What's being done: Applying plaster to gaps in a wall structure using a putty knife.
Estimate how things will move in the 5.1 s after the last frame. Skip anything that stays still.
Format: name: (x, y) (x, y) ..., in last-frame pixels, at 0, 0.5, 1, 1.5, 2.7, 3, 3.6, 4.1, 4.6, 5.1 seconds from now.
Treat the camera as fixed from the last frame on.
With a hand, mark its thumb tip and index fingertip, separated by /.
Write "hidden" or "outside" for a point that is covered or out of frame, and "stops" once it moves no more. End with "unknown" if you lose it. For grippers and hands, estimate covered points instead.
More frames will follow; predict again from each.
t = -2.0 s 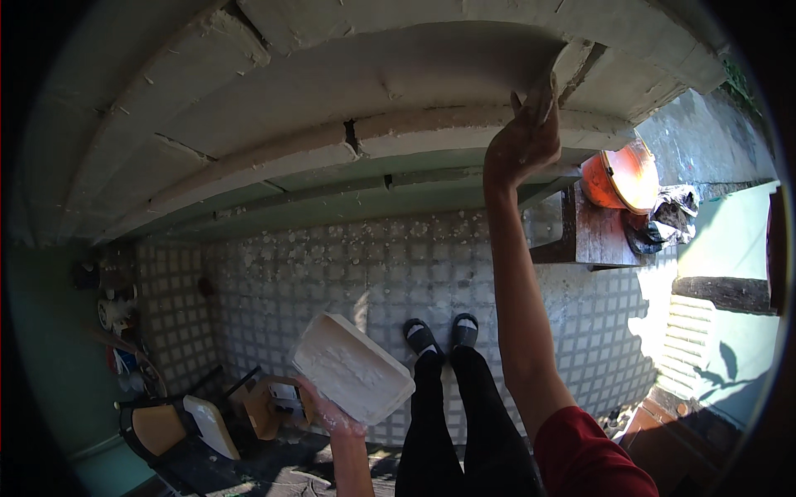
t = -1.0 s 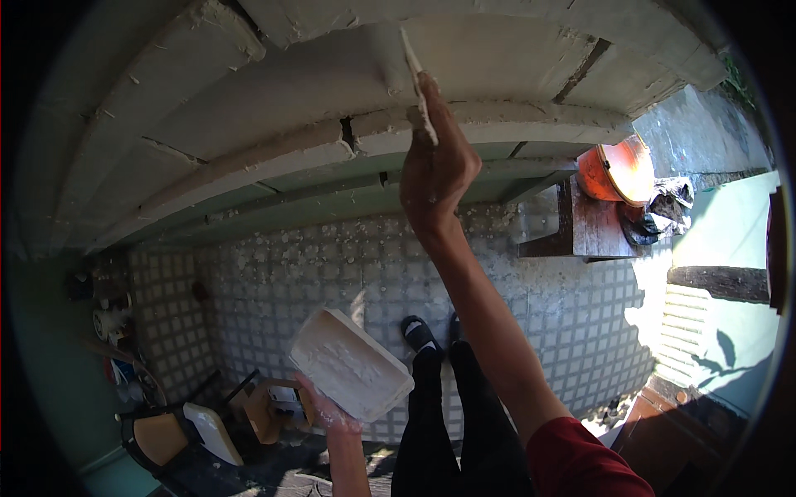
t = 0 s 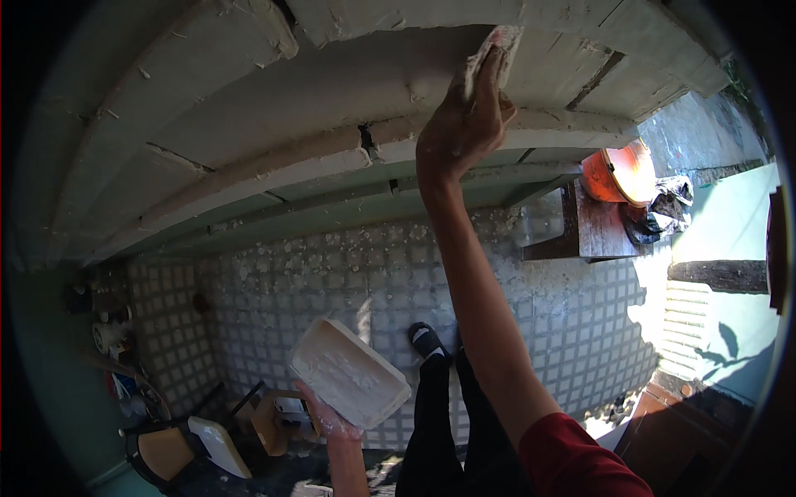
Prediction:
red plaster-covered putty knife: (491, 65) (388, 102) (570, 97) (386, 89) (371, 110) (565, 80) (561, 87) (377, 106) (338, 111) (377, 344)
white rectangular plaster tub: (350, 373) hidden hidden hidden hidden hidden (362, 380) (344, 380) (307, 376) (329, 351)
right hand: (463, 78)/(495, 55) (399, 129)/(394, 95) (558, 119)/(557, 110) (412, 118)/(410, 85) (401, 141)/(394, 107) (544, 105)/(553, 80) (539, 104)/(554, 82) (401, 144)/(399, 104) (364, 143)/(354, 109) (393, 360)/(391, 340)

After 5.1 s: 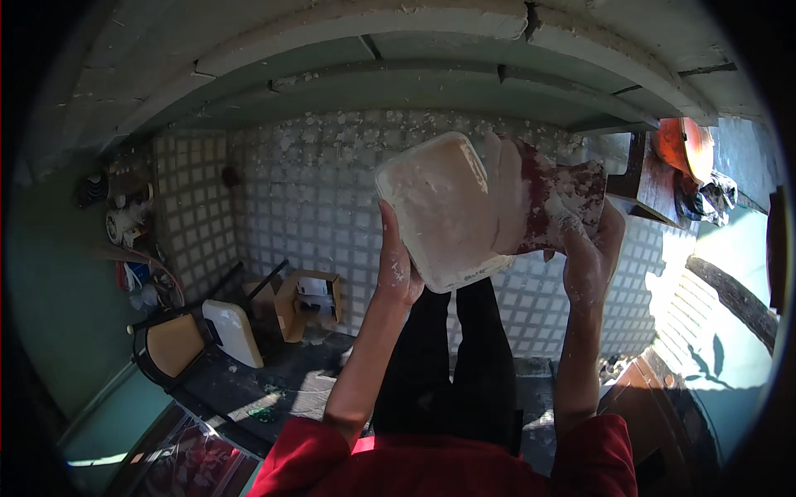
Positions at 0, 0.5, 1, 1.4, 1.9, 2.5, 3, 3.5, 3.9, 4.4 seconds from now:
red plaster-covered putty knife: (544, 199) (494, 235) (518, 223) (578, 156) (599, 8) outside outside outside (598, 3) (570, 2)
white rectangular plaster tub: (442, 212) (471, 215) (500, 217) (495, 192) (427, 204) (380, 218) (384, 226) (382, 231) (378, 236) (370, 242)
right hand: (563, 216)/(556, 198) (517, 243)/(509, 218) (545, 228)/(530, 212) (590, 173)/(582, 154) (591, 24)/(603, 13) (492, 11)/outside outside outside (575, 14)/(594, 2) (544, 22)/outside

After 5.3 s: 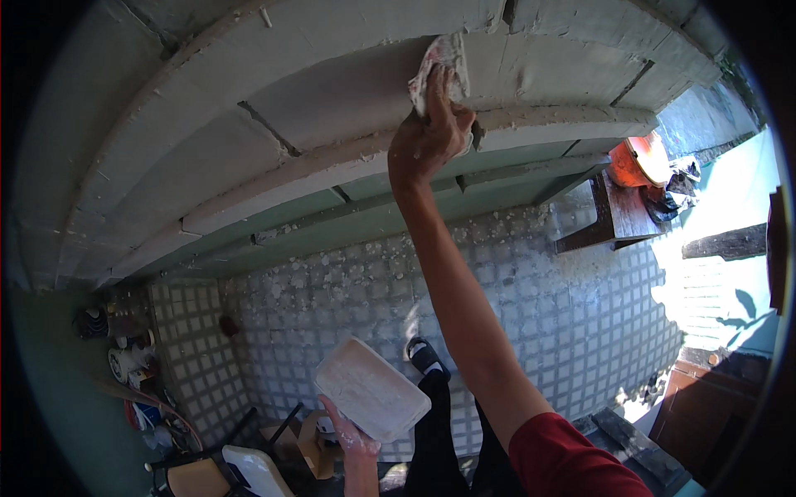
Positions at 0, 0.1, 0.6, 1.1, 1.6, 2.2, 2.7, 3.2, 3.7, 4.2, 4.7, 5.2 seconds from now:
red plaster-covered putty knife: (440, 72) (369, 88) (443, 65) (486, 84) (302, 113) (361, 77) (495, 88) (400, 70) (446, 108) (444, 88) (467, 95) (331, 124)
white rectangular plaster tub: (372, 389) (371, 391) (357, 398) (375, 396) (348, 407) (341, 403) (325, 405) (309, 406) (330, 409) (331, 408) (331, 407) (325, 410)
left hand: (316, 399)/(339, 373) (314, 400)/(338, 375) (304, 407)/(325, 381) (318, 408)/(339, 379) (296, 419)/(317, 391) (287, 412)/(310, 387) (275, 413)/(297, 387) (260, 414)/(284, 391) (277, 415)/(301, 391) unknown
right hand: (424, 113)/(435, 74) (371, 127)/(369, 87) (425, 84)/(442, 49) (454, 115)/(475, 81) (303, 150)/(298, 113) (375, 86)/(380, 82) (474, 118)/(482, 104) (358, 109)/(367, 109) (443, 146)/(445, 131) (435, 122)/(448, 81) (450, 129)/(471, 85) (371, 157)/(356, 107)

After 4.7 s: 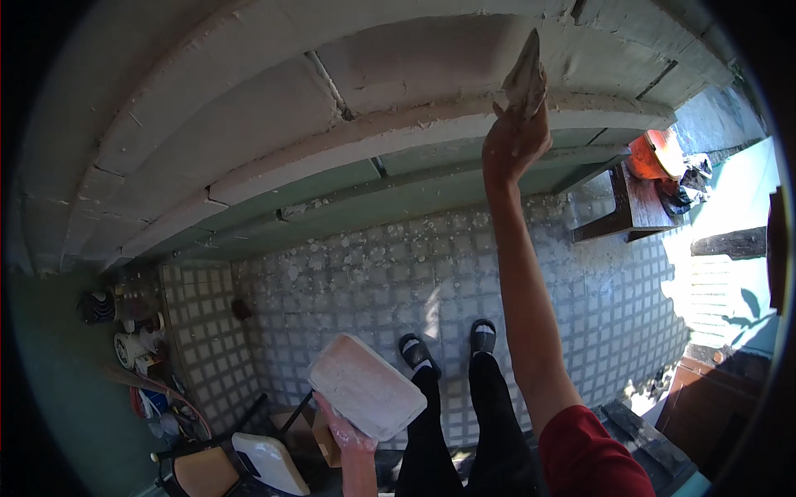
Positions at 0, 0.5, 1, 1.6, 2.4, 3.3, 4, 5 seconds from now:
red plaster-covered putty knife: (525, 75) (395, 87) (397, 68) (496, 72) (482, 43) (439, 56) (446, 61) (540, 94)
white rectangular plaster tub: (367, 386) (360, 390) (362, 393) (358, 400) (352, 399) stops
left hand: (310, 396)/(334, 368) (305, 399)/(328, 371) (305, 403)/(329, 375) (304, 410)/(326, 382) (299, 407)/(321, 381) stops
right hand: (507, 105)/(530, 66) (432, 124)/(425, 73) (418, 112)/(396, 63) (469, 99)/(478, 81) (456, 70)/(476, 50) (446, 104)/(445, 51) (465, 108)/(462, 58) (528, 116)/(539, 93)

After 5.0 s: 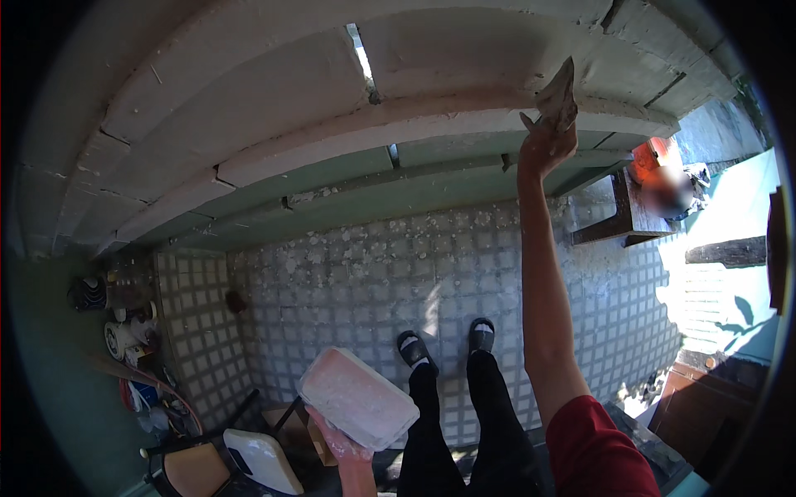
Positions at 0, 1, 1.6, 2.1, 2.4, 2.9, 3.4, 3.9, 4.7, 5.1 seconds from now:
red plaster-covered putty knife: (557, 94) (465, 79) (453, 80) (368, 75) (382, 95) (455, 68) (467, 74) (416, 71) (428, 58) (386, 86)
white rectangular plaster tub: (358, 398) (358, 398) (342, 402) (328, 405) (331, 403) stops
right hand: (545, 114)/(556, 93) (457, 112)/(469, 71) (429, 115)/(446, 74) (350, 114)/(376, 81) (381, 137)/(390, 105) (447, 98)/(461, 67) (439, 115)/(453, 71) (406, 106)/(419, 65) (420, 97)/(435, 50) (394, 117)/(399, 62)

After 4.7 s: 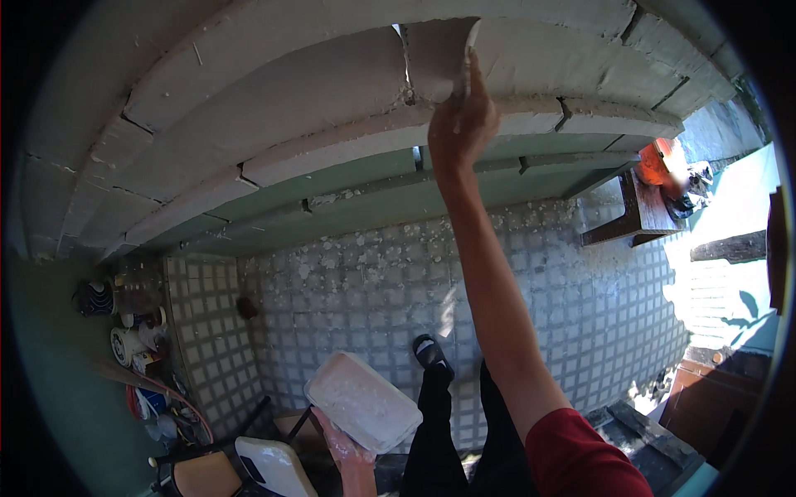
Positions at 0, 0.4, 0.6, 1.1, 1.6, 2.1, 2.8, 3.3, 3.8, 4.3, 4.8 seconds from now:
red plaster-covered putty knife: (468, 62) (429, 87) (463, 61) (473, 64) (504, 76) (534, 71) (442, 81) (430, 90) (412, 88) (402, 71) (481, 61)
right hand: (459, 99)/(475, 54) (434, 117)/(442, 64) (457, 105)/(469, 55) (464, 108)/(478, 61) (494, 110)/(512, 72) (514, 105)/(529, 64) (430, 123)/(440, 81) (439, 128)/(439, 92) (421, 120)/(420, 85) (430, 111)/(430, 66) (476, 105)/(484, 61)

